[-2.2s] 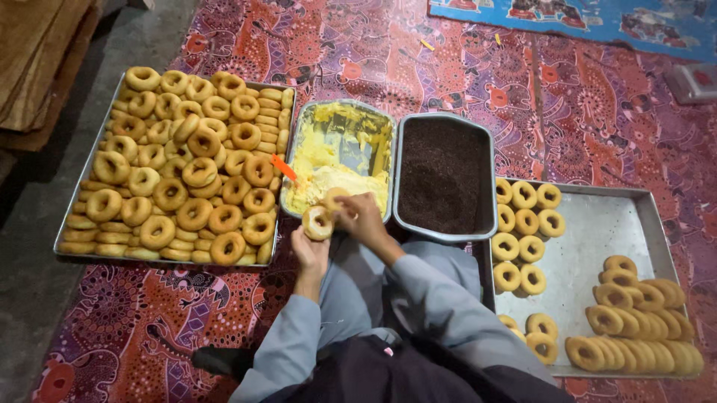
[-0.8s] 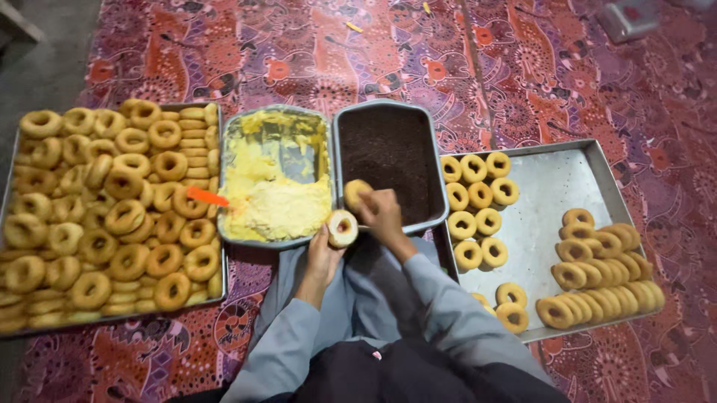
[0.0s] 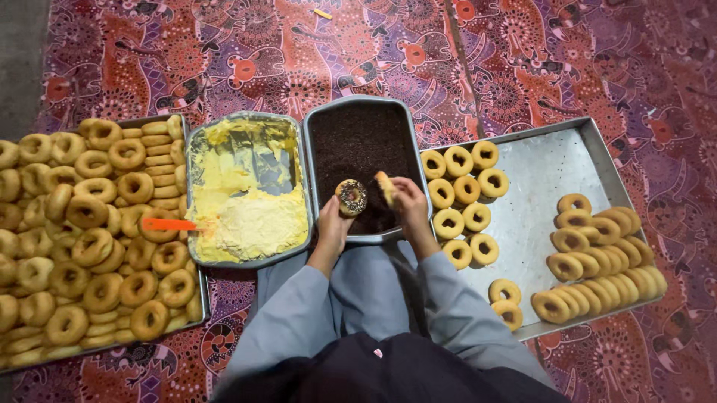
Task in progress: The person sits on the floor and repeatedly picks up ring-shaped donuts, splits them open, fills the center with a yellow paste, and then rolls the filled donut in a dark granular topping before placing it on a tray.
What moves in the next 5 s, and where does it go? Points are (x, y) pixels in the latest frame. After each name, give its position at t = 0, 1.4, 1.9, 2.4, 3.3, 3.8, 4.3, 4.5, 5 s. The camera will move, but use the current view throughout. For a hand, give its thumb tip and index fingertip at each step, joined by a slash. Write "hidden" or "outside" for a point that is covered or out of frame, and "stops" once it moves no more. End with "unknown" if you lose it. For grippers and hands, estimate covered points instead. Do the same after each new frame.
golden ring donut: (385, 189) (497, 206) stops
golden ring donut: (563, 266) (563, 266) (513, 247) (457, 225) (245, 271) (255, 264) stops
golden ring donut: (585, 264) (585, 264) (533, 244) (474, 220) (249, 234) (260, 228) (261, 228) (240, 262) (246, 245)
left hand: (333, 195)/(347, 192) (341, 210)/(339, 199) (340, 216)/(340, 205) (368, 242)/(376, 234) (209, 282)/(235, 265) (218, 276)/(243, 256) (226, 276)/(244, 258) (228, 270)/(248, 254) (222, 277)/(239, 258)
right hand: (394, 192)/(390, 179) (507, 205)/(519, 206) (554, 267)/(579, 255) (453, 233)/(467, 217) (245, 249)/(238, 241) (255, 243)/(247, 233) (258, 244)/(251, 234) (247, 278)/(238, 265) (254, 261)/(241, 251)

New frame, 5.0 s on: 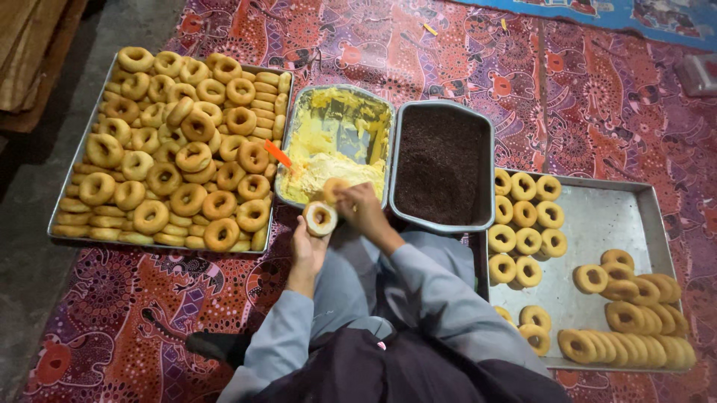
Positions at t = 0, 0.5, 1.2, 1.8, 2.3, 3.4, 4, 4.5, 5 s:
golden ring donut: (319, 218) (341, 220) (443, 191) (426, 187) (535, 238) hidden hidden hidden hidden
golden ring donut: (335, 191) (359, 201) (470, 191) (448, 173) (541, 233) (553, 267) stops
golden ring donut: (590, 279) (590, 279) (590, 279) (590, 279) (590, 279) (590, 279) (586, 275) (590, 237) (385, 221)
golden ring donut: (621, 289) (621, 289) (621, 289) (621, 289) (621, 289) hidden (612, 276) (595, 249) (423, 209)
left hand: (299, 216)/(316, 205) (322, 213)/(340, 206) (441, 192)/(442, 184) (419, 181)/(431, 178) (437, 192)/(438, 189) (430, 202)/(430, 198) (419, 202)/(421, 199) (431, 210)/(434, 208) (375, 204)/(397, 198)
right hand: (342, 206)/(336, 192) (364, 218)/(362, 203) (482, 192)/(483, 184) (453, 188)/(454, 173) (547, 238)/(549, 235) (620, 271)/(644, 271) (594, 268)/(615, 266) (608, 230)/(626, 233) (457, 198)/(439, 190)

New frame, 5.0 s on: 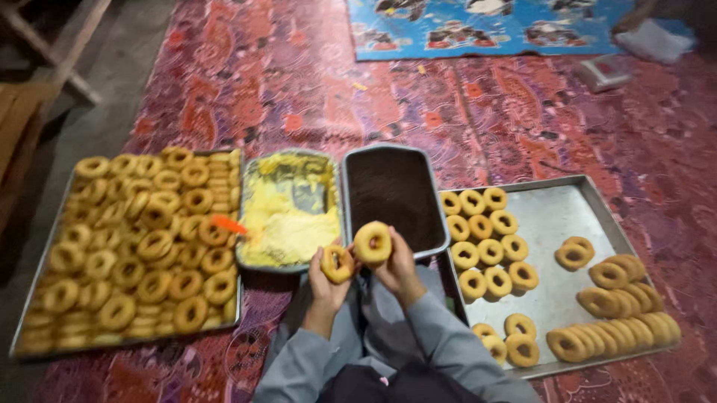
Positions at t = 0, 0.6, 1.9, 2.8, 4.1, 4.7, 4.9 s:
golden ring donut: (337, 263) (281, 278) (262, 268) (275, 267) (260, 261) (269, 257) (293, 247)
golden ring donut: (373, 243) (275, 272) (274, 228) (276, 237) (263, 243) (277, 251) (319, 225)
left hand: (317, 250)/(340, 238) (271, 262)/(289, 256) (247, 271)/(265, 258) (261, 264)/(272, 252) (249, 265)/(264, 248) (261, 261)/(277, 247) (278, 252)/(294, 239)
right hand: (389, 227)/(371, 223) (295, 287)/(293, 271) (283, 238)/(282, 228) (287, 249)/(285, 239) (277, 254)/(273, 241) (296, 271)/(287, 259) (327, 244)/(325, 230)

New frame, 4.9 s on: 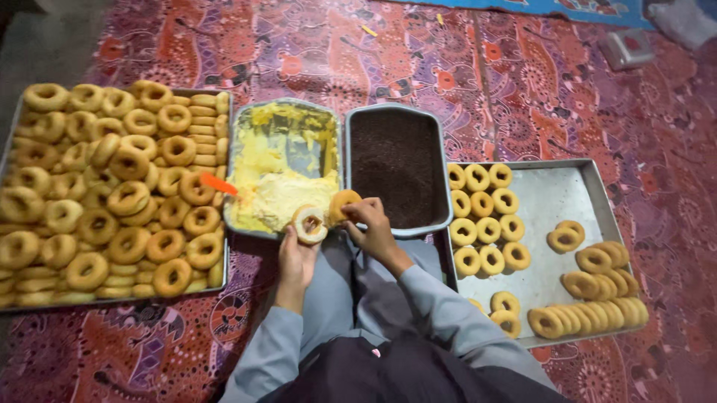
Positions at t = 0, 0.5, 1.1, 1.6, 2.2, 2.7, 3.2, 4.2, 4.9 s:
golden ring donut: (310, 225) (383, 185) (378, 194) (417, 188) (529, 184) hidden hidden hidden hidden
golden ring donut: (345, 206) (399, 187) (408, 183) (427, 185) (530, 181) (519, 175) stops
golden ring donut: (562, 240) (562, 240) (562, 240) (562, 240) (562, 240) (556, 255) (549, 271) (319, 252) (257, 247)
golden ring donut: (570, 229) (570, 229) (570, 229) (570, 229) (570, 229) (572, 228) (570, 249) (332, 248) (279, 199)
left hand: (288, 226)/(304, 212) (386, 197)/(381, 196) (363, 195)/(373, 191) (407, 188)/(415, 187) (386, 201)/(377, 191) (382, 204)/(375, 192) (381, 218)/(380, 208) (306, 241)/(328, 224) (226, 244)/(250, 219)
right hand: (345, 223)/(345, 208) (400, 192)/(402, 185) (419, 188)/(422, 181) (443, 182)/(436, 178) (539, 174)/(543, 177) (567, 228)/(588, 217) (559, 247)/(575, 239) (347, 268)/(332, 245) (277, 220)/(272, 202)

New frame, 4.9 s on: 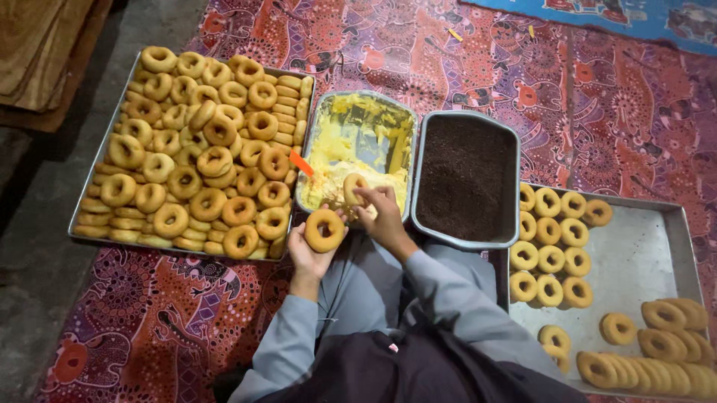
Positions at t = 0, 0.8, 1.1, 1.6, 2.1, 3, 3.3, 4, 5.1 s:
golden ring donut: (324, 231) (320, 225) (319, 229) (323, 230) (328, 229) (352, 228) (376, 235) (384, 226) (442, 190)
golden ring donut: (355, 189) (355, 187) (326, 210) (327, 214) (340, 220) (376, 230) (405, 222) (426, 209) (486, 191)
left hand: (304, 222)/(327, 203) (296, 220)/(316, 213) (302, 219)/(320, 208) (308, 219)/(326, 209) (311, 220)/(331, 208) (335, 224)/(355, 213) (357, 229)/(375, 215) (359, 220)/(378, 213) (424, 185)/(435, 186)
right hand: (356, 208)/(356, 190) (353, 197)/(353, 189) (333, 228)/(330, 214) (334, 226)/(331, 213) (347, 230)/(344, 217) (376, 241)/(376, 226) (396, 235)/(397, 219) (414, 224)/(417, 210) (486, 198)/(485, 188)

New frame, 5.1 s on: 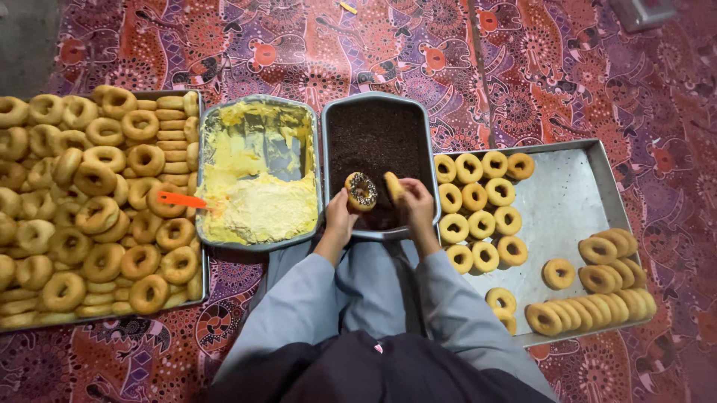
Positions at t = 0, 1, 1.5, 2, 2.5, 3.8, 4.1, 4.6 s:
golden ring donut: (360, 190) (537, 208) hidden hidden hidden hidden hidden hidden
golden ring donut: (393, 188) (546, 197) (527, 188) stops
golden ring donut: hidden hidden hidden hidden hidden (563, 299) (493, 270) (301, 273)
golden ring donut: hidden hidden hidden hidden hidden (582, 303) (510, 277) (305, 264)
left hand: (342, 189)/(355, 185) (350, 212)/(353, 203) (355, 213)/(356, 203) (345, 210)/(348, 199) (331, 218)/(333, 207) (305, 243)/(317, 232) (333, 259)/(348, 252) (282, 262)/(302, 246)
right hand: (402, 190)/(399, 180) (551, 198)/(551, 198) (532, 185)/(539, 188) (564, 221)/(583, 215) (582, 246)/(595, 231) (558, 297)/(591, 305) (488, 274)/(514, 268) (313, 260)/(315, 247)

